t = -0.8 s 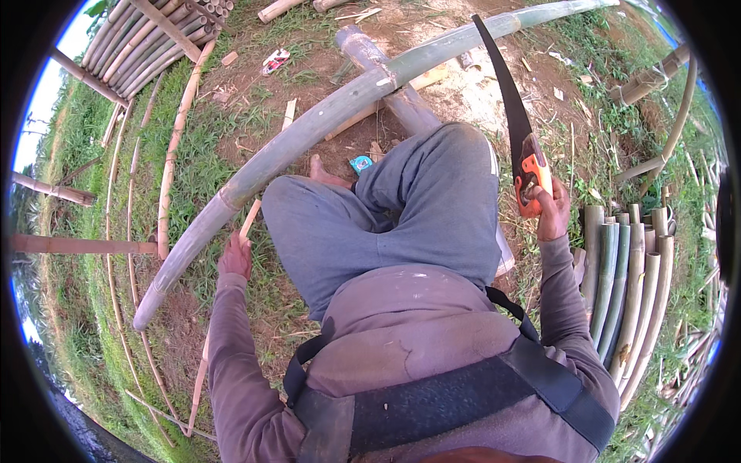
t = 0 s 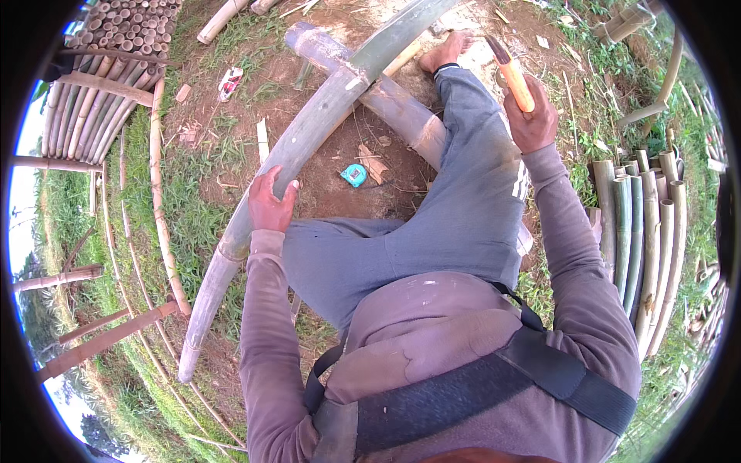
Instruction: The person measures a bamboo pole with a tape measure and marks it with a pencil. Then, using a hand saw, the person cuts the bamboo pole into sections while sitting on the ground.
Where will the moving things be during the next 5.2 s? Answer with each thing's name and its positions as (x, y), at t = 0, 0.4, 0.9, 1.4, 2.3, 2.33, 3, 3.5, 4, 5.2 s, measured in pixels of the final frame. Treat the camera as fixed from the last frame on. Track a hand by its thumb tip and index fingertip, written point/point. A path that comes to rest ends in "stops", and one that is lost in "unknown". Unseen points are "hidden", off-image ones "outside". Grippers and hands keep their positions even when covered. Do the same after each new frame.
hand saw with orange handle: (508, 69) (500, 96) (468, 76) (367, 123) (361, 122) (351, 113) (341, 109) (387, 146) (379, 135) (365, 123)
long green bamboo pole: (322, 113) (337, 95) (309, 129) (315, 122) (320, 117) (321, 118) (309, 124) (308, 130) stops
left hand: (293, 182)/(277, 165) (340, 130)/(316, 97) (303, 173)/(286, 140) (321, 112)/(301, 113) (328, 105)/(304, 110) (329, 105)/(305, 110) (318, 121)/(289, 112) (299, 184)/(274, 156) stops
right hand: (507, 94)/(521, 78) (507, 133)/(519, 117) (482, 125)/(496, 104) (400, 163)/(409, 134) (392, 153)/(393, 127) (384, 145)/(384, 119) (372, 134)/(376, 113) (426, 182)/(426, 155) (415, 164)/(417, 141) (405, 151)/(404, 130)

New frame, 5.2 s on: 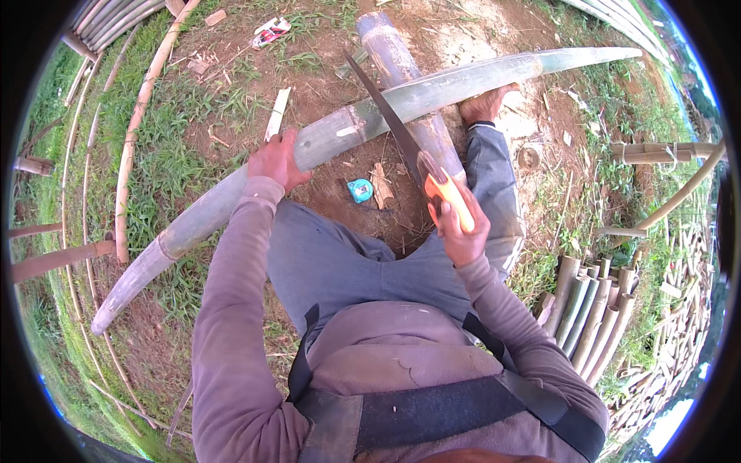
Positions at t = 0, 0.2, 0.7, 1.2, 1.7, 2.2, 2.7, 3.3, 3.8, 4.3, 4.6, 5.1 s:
hand saw with orange handle: (415, 154) (400, 127) (397, 122) (398, 126) (408, 116) (388, 96) (389, 94) (394, 119) (393, 113) stops
turquoise tape measure: (360, 190) (360, 190) (360, 190) (360, 190) (360, 190) (360, 190) (360, 190) (360, 190) (360, 190) (360, 190) (314, 243) (255, 314)
left hand: (307, 175)/(293, 131) (303, 170)/(289, 129) (303, 170)/(289, 128) (304, 173)/(290, 137) (314, 169)/(300, 134) (306, 171)/(290, 130) (305, 170)/(291, 130) (303, 174)/(288, 133) (301, 171)/(287, 132) (338, 180)/(339, 147) (362, 200)/(366, 176) (265, 319)/(249, 301)
right hand: (443, 201)/(448, 179) (431, 179)/(437, 159) (423, 166)/(430, 148) (424, 159)/(432, 146) (442, 149)/(443, 151) (410, 134)/(421, 133) (406, 127)/(418, 126) (419, 168)/(428, 166) (413, 156)/(423, 152) (412, 145)/(421, 144) (410, 143)/(417, 140) (418, 139)/(420, 138)

